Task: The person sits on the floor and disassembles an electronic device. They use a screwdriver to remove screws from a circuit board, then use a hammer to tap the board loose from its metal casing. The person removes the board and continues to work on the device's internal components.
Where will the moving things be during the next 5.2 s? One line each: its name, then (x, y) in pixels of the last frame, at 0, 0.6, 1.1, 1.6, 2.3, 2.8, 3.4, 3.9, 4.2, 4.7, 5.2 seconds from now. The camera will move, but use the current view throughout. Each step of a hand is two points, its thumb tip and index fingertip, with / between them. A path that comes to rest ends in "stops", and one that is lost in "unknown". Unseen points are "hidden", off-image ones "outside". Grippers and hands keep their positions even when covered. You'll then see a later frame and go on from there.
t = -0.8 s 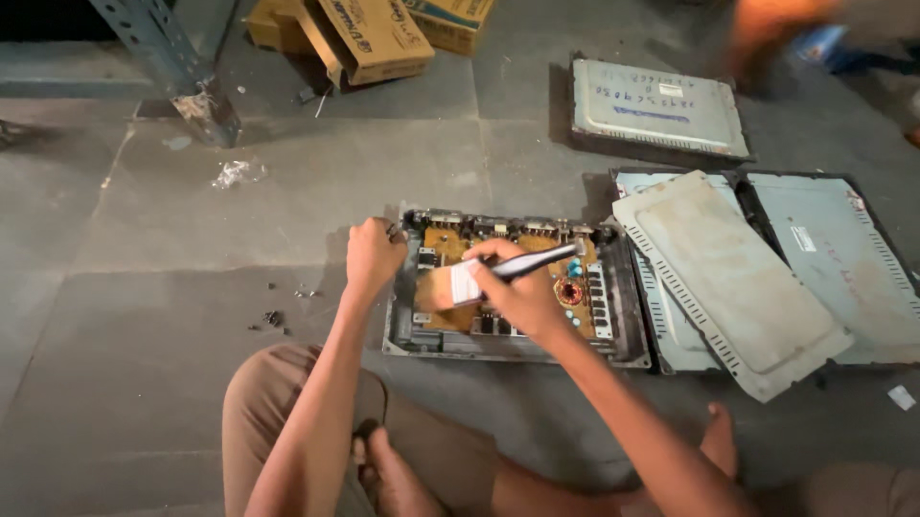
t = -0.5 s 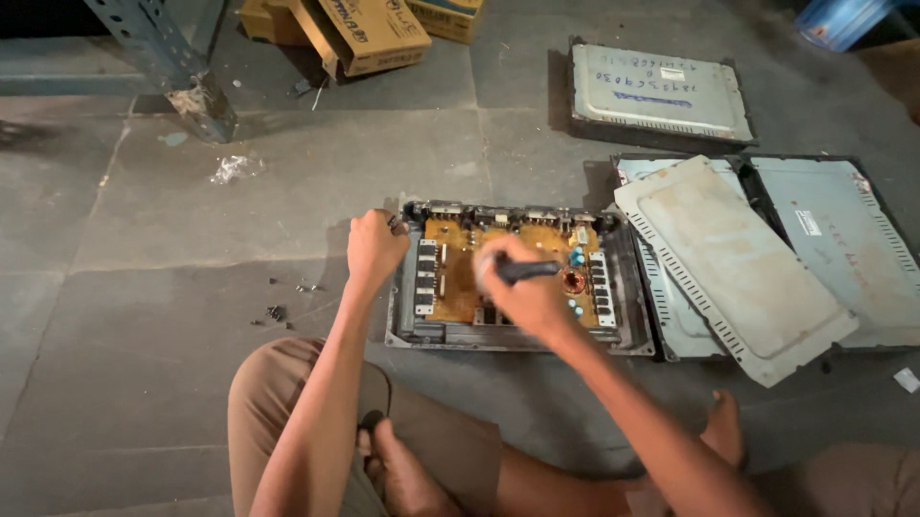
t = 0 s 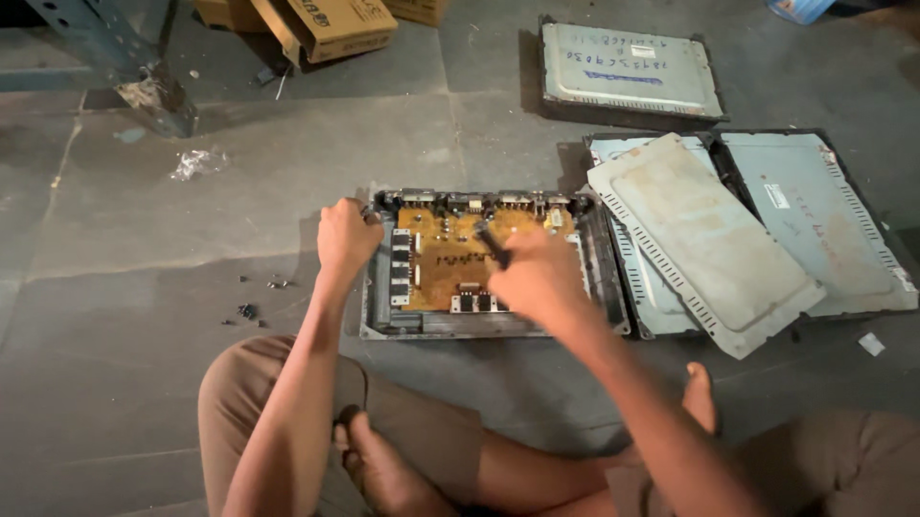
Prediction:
paintbrush with dark handle: (506, 261) (616, 251) (622, 247) (604, 240) (477, 268) (413, 251) (439, 243) (443, 242) (448, 261) (538, 259) (442, 274)
left hand: (373, 219)/(363, 219) (369, 213)/(361, 214) (370, 214)/(362, 219) (373, 214)/(359, 219) (375, 213)/(365, 214) (370, 195)/(365, 226) stops
right hand: (490, 271)/(496, 273) (595, 239)/(605, 238) (603, 235)/(603, 231) (580, 249)/(591, 263) (450, 270)/(451, 272) (398, 246)/(399, 249) (414, 238)/(414, 241) (422, 229)/(424, 232) (422, 256)/(419, 253) (521, 259)/(532, 262) (425, 276)/(423, 286)

